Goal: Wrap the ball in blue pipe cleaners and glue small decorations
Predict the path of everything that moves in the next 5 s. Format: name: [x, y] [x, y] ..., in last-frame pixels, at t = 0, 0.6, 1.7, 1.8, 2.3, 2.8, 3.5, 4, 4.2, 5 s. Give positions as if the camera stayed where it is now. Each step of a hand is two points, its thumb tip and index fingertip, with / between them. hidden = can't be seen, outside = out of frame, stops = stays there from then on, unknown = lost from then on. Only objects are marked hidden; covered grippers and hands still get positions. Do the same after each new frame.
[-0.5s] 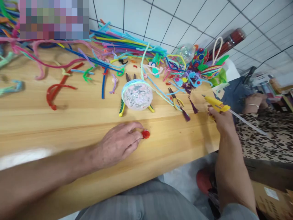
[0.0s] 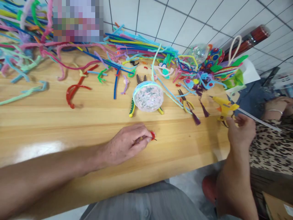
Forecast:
red button: [152, 135] [154, 135] [151, 136] [151, 136] [151, 136] [151, 136] [152, 135] [164, 130] [137, 111] [73, 105]
dark purple tassel: hidden [156, 148] [196, 118] [196, 118] [198, 117] [201, 119] [202, 121] [202, 121] hidden hidden
dark purple tassel: [195, 119] [195, 119] [195, 119] [195, 119] [199, 120] [202, 122] [204, 118] stops
dark purple tassel: [205, 111] [205, 111] [205, 111] [205, 111] [205, 111] [205, 111] [205, 111] [205, 111] [204, 108] [204, 103]
left hand: [149, 137]/[152, 141] [154, 137]/[151, 139] [154, 162]/[151, 169] [154, 162]/[151, 169] [154, 162]/[151, 169] [154, 162]/[150, 167] [153, 164]/[146, 171] [154, 167]/[147, 172] stops
right hand: [225, 117]/[232, 115] [159, 154]/[160, 143] [197, 114]/[196, 115] [198, 115]/[197, 116] [197, 114]/[199, 117] [202, 117]/[203, 118] [153, 143]/[150, 133] [163, 132]/[163, 130] [156, 117]/[148, 93] [209, 105]/[206, 106]

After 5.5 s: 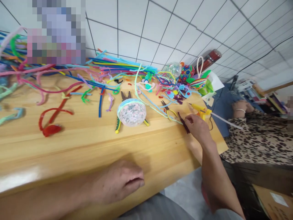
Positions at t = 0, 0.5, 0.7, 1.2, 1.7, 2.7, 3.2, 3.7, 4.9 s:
yellow hot glue gun: [203, 112] [203, 112] [203, 112] [203, 112] [203, 112] [203, 112] [201, 122] [199, 134] [154, 164]
dark purple tassel: hidden hidden hidden [179, 99] [197, 107] hidden hidden hidden hidden
left hand: [144, 181]/[139, 189] [145, 180]/[138, 188] [145, 181]/[139, 188] [144, 181]/[138, 189] [143, 181]/[140, 190] [134, 156]/[135, 157] [136, 155]/[130, 159] [136, 154]/[130, 157] [134, 156]/[136, 156]
right hand: [185, 119]/[185, 120] [184, 115]/[182, 116] [184, 108]/[183, 110] [181, 95]/[181, 98] [193, 97]/[196, 103] [194, 133]/[194, 132] unknown

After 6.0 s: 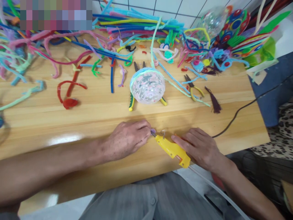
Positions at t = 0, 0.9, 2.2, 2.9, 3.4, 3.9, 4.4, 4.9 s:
yellow hot glue gun: [173, 151] [176, 150] [174, 154] [177, 152] [173, 154] [176, 154] [180, 156] [175, 154]
left hand: [149, 135]/[148, 137] [149, 133]/[149, 134] [150, 134]/[148, 135] [150, 134]/[150, 136] [151, 135]/[151, 135] stops
right hand: [181, 145]/[172, 137] [183, 144]/[174, 138] [183, 146]/[174, 141] [185, 144]/[177, 139] [181, 146]/[174, 142] [184, 146]/[176, 141] [187, 149]/[179, 142] [183, 147]/[174, 140]

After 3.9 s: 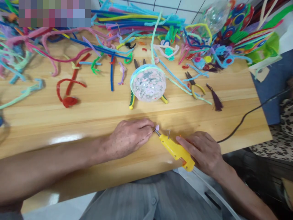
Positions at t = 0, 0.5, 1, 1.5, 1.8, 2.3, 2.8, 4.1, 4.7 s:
yellow hot glue gun: [177, 152] [182, 155] [176, 153] [175, 154] [175, 154] [175, 153] stops

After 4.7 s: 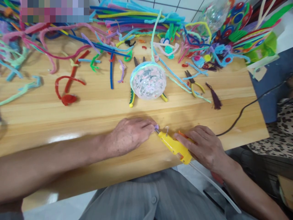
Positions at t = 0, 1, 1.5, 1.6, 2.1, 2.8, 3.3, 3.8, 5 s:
yellow hot glue gun: [175, 147] [204, 135] [249, 93] [247, 93] [253, 94] stops
dark purple tassel: hidden hidden hidden hidden [158, 136] [233, 94] [217, 96] [218, 97] [217, 98]
left hand: [150, 130]/[153, 129] [151, 131]/[156, 130] [153, 131]/[155, 135] [154, 132]/[157, 135] [159, 137]/[159, 140] [159, 153]/[158, 159] [158, 154]/[159, 160] stops
right hand: [185, 140]/[175, 136] [199, 134]/[197, 124] [240, 97]/[240, 102] [240, 97]/[242, 102] [175, 153]/[177, 138] [225, 91]/[226, 91] [218, 92]/[216, 92] [218, 84]/[217, 93] [212, 83]/[212, 87]

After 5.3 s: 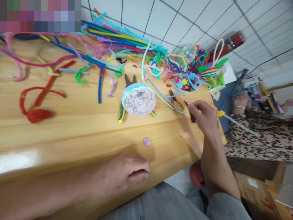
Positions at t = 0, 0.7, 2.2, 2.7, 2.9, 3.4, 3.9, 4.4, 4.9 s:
lilac button: [147, 142] [144, 137] hidden [53, 96] stops
dark purple tassel with red loop: hidden hidden [194, 84] [242, 76] [237, 104] [152, 165] [148, 166] [143, 167] [145, 163]
right hand: [188, 105]/[189, 110] [142, 136]/[141, 138] [197, 83]/[194, 84] [254, 58]/[254, 59] [245, 98]/[245, 96] [163, 168]/[161, 170] [156, 150]/[154, 152] [161, 139]/[158, 143] [160, 133]/[158, 135]

